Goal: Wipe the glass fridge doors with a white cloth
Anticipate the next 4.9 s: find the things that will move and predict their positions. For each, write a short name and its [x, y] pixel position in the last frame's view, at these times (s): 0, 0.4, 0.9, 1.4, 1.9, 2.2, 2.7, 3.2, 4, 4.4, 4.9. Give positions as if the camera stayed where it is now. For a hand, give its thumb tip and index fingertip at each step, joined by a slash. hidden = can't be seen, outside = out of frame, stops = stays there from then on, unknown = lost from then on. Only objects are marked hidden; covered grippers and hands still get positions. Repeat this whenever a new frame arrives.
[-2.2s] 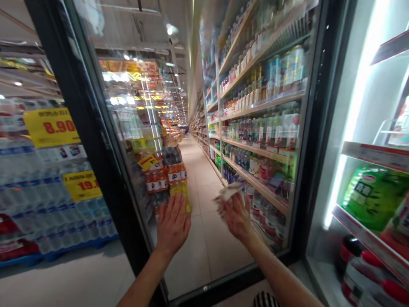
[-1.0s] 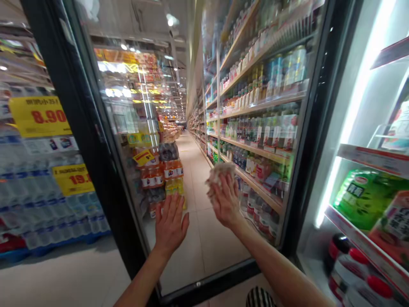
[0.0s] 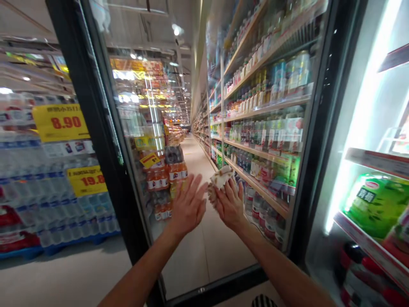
white cloth: [221, 182] [218, 168] [223, 166] [219, 168] [231, 162] [235, 161] [235, 167] [246, 161] [298, 126] [282, 120] [248, 115]
left hand: [204, 200]/[209, 184] [202, 189]/[207, 171] [196, 176]/[195, 157] [196, 176]/[195, 157] [196, 177]/[195, 158] [196, 177]/[194, 158] [196, 177]/[195, 159] [196, 177]/[195, 158] [203, 160]/[203, 137] [192, 158]/[187, 133] [169, 161]/[159, 137]
right hand: [215, 201]/[212, 190] [211, 184]/[207, 172] [225, 179]/[221, 166] [222, 180]/[218, 166] [229, 176]/[225, 163] [231, 175]/[231, 161] [237, 180]/[234, 167] [245, 178]/[241, 165] [283, 134]/[287, 120] [266, 133]/[266, 118] [231, 134]/[231, 115]

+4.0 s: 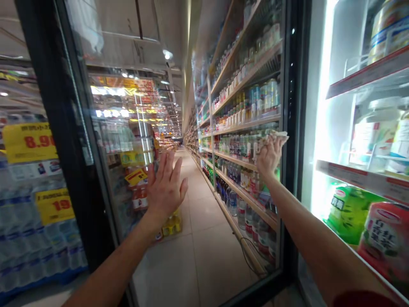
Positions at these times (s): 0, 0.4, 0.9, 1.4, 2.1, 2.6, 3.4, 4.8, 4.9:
white cloth: [272, 142] [257, 137] [225, 134] [187, 141] [187, 174] [234, 157] [240, 178] [257, 177] [254, 174]
left hand: [185, 178]/[182, 157] [173, 177]/[166, 154] [148, 182]/[136, 159] [136, 191]/[124, 169] [156, 197]/[148, 177] [177, 194]/[173, 174] [186, 207]/[187, 188] [197, 214]/[197, 195] [198, 214]/[196, 195]
right hand: [261, 149]/[263, 136] [245, 149]/[244, 136] [211, 151]/[210, 135] [171, 169]/[166, 152] [187, 188]/[180, 177] [220, 179]/[218, 166] [232, 194]/[231, 182] [244, 190]/[246, 177] [241, 188]/[243, 174]

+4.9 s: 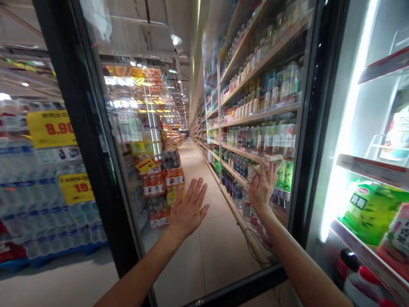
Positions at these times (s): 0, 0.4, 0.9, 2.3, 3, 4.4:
white cloth: [267, 166] [270, 162] [260, 165] [149, 118] [185, 140] [149, 114]
left hand: [207, 203]/[207, 184] [208, 204]/[207, 184] [207, 204]/[207, 184] [183, 139]/[176, 119] [193, 154]/[196, 136] [177, 147]/[178, 126]
right hand: [252, 180]/[256, 166] [254, 175]/[258, 161] [248, 179]/[250, 165] [245, 158]/[252, 141] [231, 151]/[234, 133] [232, 152]/[234, 135]

